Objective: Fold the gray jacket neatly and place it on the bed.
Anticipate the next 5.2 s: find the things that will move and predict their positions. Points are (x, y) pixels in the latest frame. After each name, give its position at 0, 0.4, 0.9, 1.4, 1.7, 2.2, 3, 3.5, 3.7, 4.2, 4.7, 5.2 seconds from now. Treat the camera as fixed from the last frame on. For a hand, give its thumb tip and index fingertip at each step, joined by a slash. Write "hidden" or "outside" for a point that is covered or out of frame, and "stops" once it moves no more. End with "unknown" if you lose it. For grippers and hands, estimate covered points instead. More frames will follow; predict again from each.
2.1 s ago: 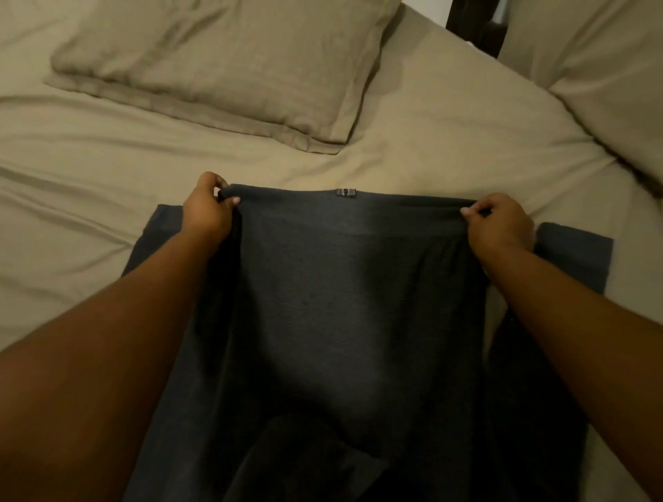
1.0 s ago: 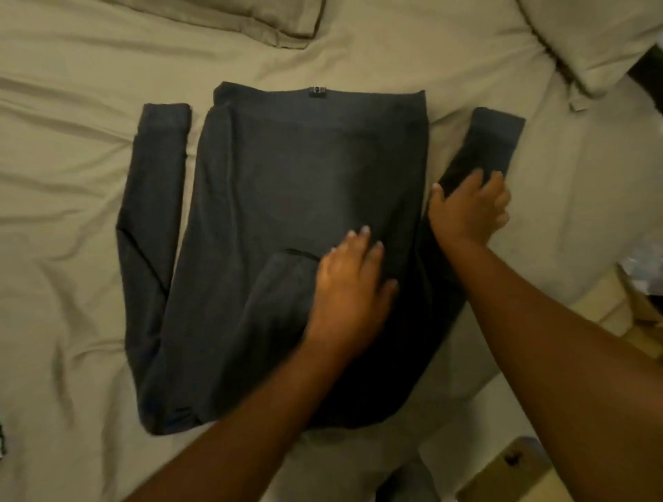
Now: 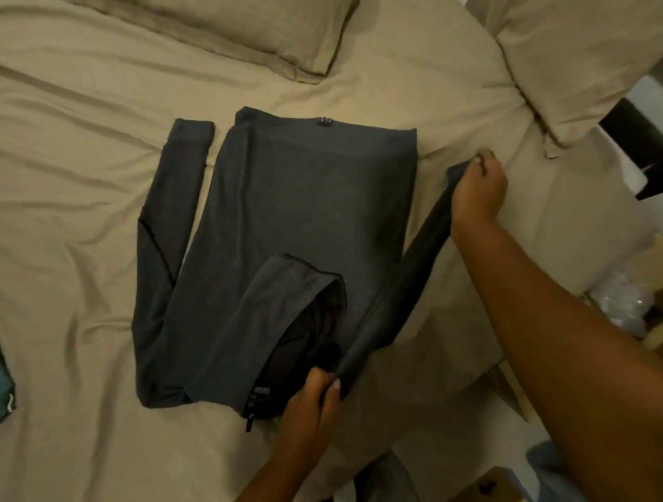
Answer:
gray hooded jacket: (295, 259) (285, 260) (284, 260) (292, 265) (291, 264) (290, 250) (286, 267) (288, 260) (289, 266) (290, 262) (291, 260) (305, 246)
left hand: (338, 382)/(334, 396) (313, 367)/(307, 376) (338, 387)/(337, 383) (344, 401)/(337, 391) (337, 381)/(327, 387) (330, 344)/(325, 359) (344, 358)/(349, 347) (330, 331)/(330, 327) (328, 335)/(331, 334) (321, 363)/(309, 374) (266, 374)/(263, 382) (148, 364)/(155, 375)
right hand: (477, 165)/(480, 152) (377, 177)/(406, 159) (413, 106)/(417, 111) (387, 86)/(399, 79) (397, 168)/(414, 175) (400, 197)/(408, 211) (391, 175)/(384, 178) (397, 139)/(405, 121) (389, 134)/(394, 148) (369, 296)/(380, 284) (324, 295)/(349, 261) (226, 345)/(212, 308)

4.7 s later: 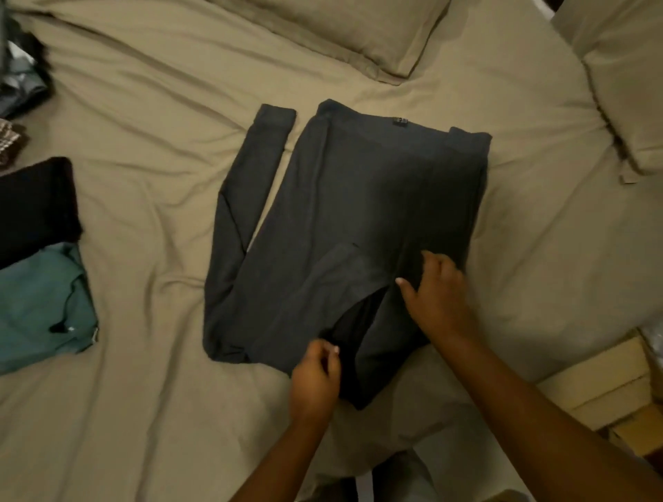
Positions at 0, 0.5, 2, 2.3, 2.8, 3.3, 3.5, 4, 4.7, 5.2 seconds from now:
gray hooded jacket: (352, 248) (349, 240) (354, 210) (338, 242) (353, 234) (354, 228) (352, 227) (349, 227) (353, 241) (358, 249)
left hand: (325, 349)/(321, 355) (213, 323)/(216, 334) (297, 349)/(306, 313) (303, 345)/(295, 306) (304, 313)/(296, 292) (280, 276)/(272, 275) (265, 272)/(261, 286) (251, 278)/(246, 275) (262, 273)/(252, 284) (312, 298)/(305, 268)
right hand: (387, 284)/(413, 256) (285, 318)/(274, 282) (291, 180)/(292, 177) (292, 134)/(293, 137) (340, 150)/(344, 141) (322, 138)/(322, 130) (360, 114)/(354, 118) (342, 104)/(342, 103) (298, 184)/(311, 151) (275, 158)/(316, 148)

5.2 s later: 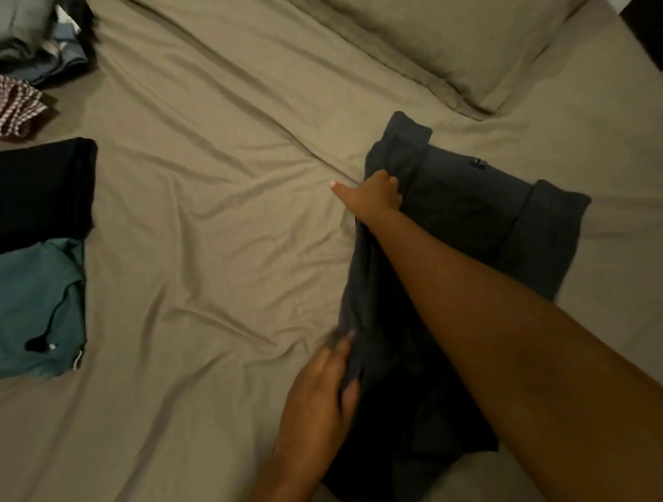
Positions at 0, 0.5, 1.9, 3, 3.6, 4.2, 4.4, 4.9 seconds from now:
gray hooded jacket: (425, 316) (453, 317) (472, 348) (461, 404) (497, 324) (501, 306) (503, 305) (570, 280)
left hand: (361, 374)/(357, 332) (442, 438)/(452, 396) (433, 399)/(432, 351) (391, 403)/(415, 406) (460, 328)/(454, 304) (449, 286)/(430, 279) (483, 276)/(439, 272) (524, 267)/(517, 258)
right hand: (334, 182)/(380, 176) (464, 157)/(467, 160) (497, 304)/(529, 272) (507, 452)/(484, 430) (522, 369)/(528, 349) (548, 339)/(544, 335) (546, 321)/(543, 325) (596, 335)/(594, 306)

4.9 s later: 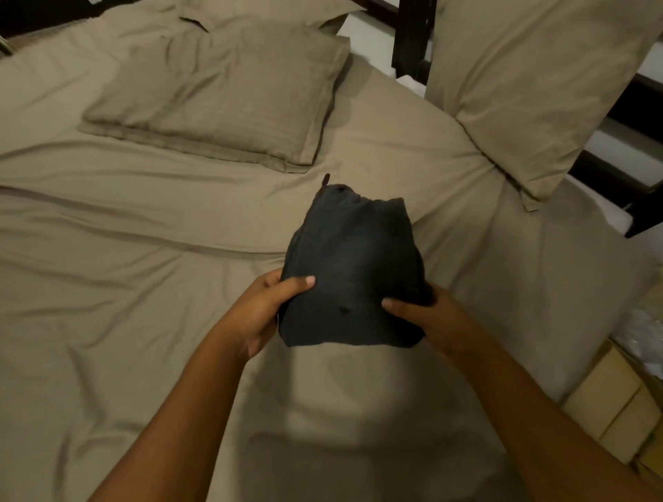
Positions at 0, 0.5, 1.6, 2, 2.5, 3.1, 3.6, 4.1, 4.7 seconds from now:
gray hooded jacket: (352, 274) (339, 440) outside hidden hidden hidden hidden hidden outside
left hand: (312, 281)/(318, 274) (301, 440)/(301, 453) outside unknown
right hand: (385, 306)/(387, 284) (361, 445)/(384, 434) outside unknown

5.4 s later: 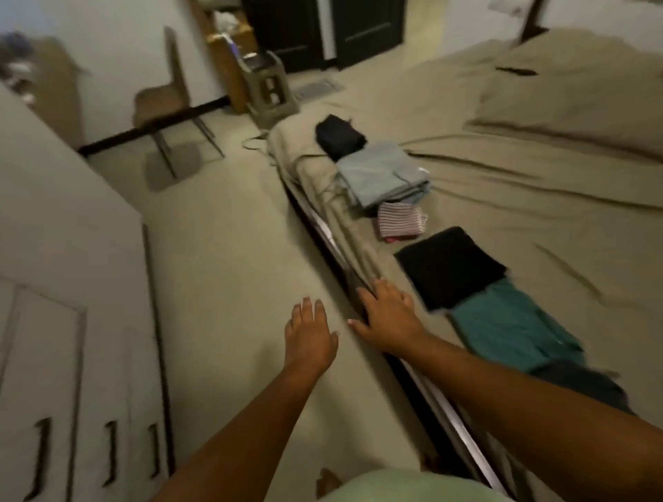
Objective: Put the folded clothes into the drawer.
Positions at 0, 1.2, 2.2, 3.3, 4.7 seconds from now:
white drawer with black handle: (39, 419) (39, 419) (40, 464) (69, 403) (100, 389)
left hand: (338, 325)/(315, 294) (38, 467)/outside (85, 450)/(71, 465) (144, 402)/(148, 409) (310, 349)/(342, 370)
right hand: (347, 318)/(359, 285) (36, 452)/(14, 448) (88, 434)/(69, 436) (141, 363)/(142, 363) (283, 342)/(280, 381)

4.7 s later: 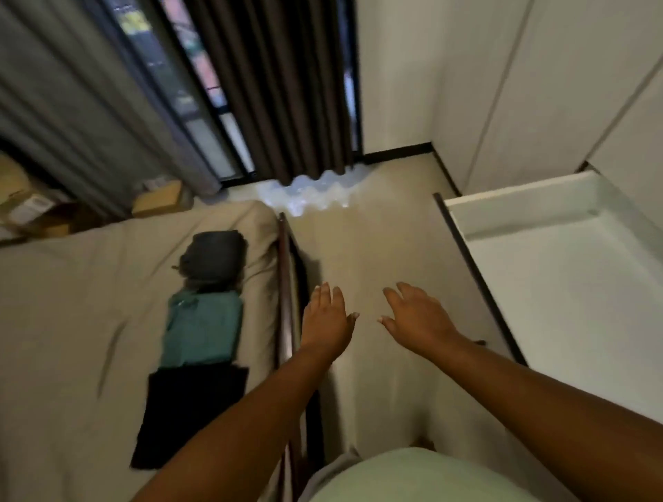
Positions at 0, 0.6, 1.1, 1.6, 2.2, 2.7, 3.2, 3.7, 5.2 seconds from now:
folded black garment: (186, 409) (186, 409) (186, 409) (183, 423) (168, 408) (159, 334) (189, 338) (189, 333) (358, 270)
folded teal shirt: (202, 328) (202, 328) (202, 328) (202, 328) (202, 328) (202, 328) (202, 328) (174, 301) (429, 225)
left hand: (348, 313)/(325, 288) (184, 447)/(147, 458) (178, 430)/(165, 451) (171, 438)/(172, 469) (136, 405)/(123, 416) (131, 338)/(117, 342) (185, 347)/(181, 380) (178, 343)/(181, 354) (311, 237)/(323, 248)
right hand: (370, 318)/(378, 288) (197, 441)/(186, 403) (202, 414)/(200, 384) (214, 410)/(201, 388) (153, 378)/(180, 381) (147, 306)/(155, 310) (204, 315)/(212, 294) (200, 312)/(209, 312) (406, 261)/(395, 254)

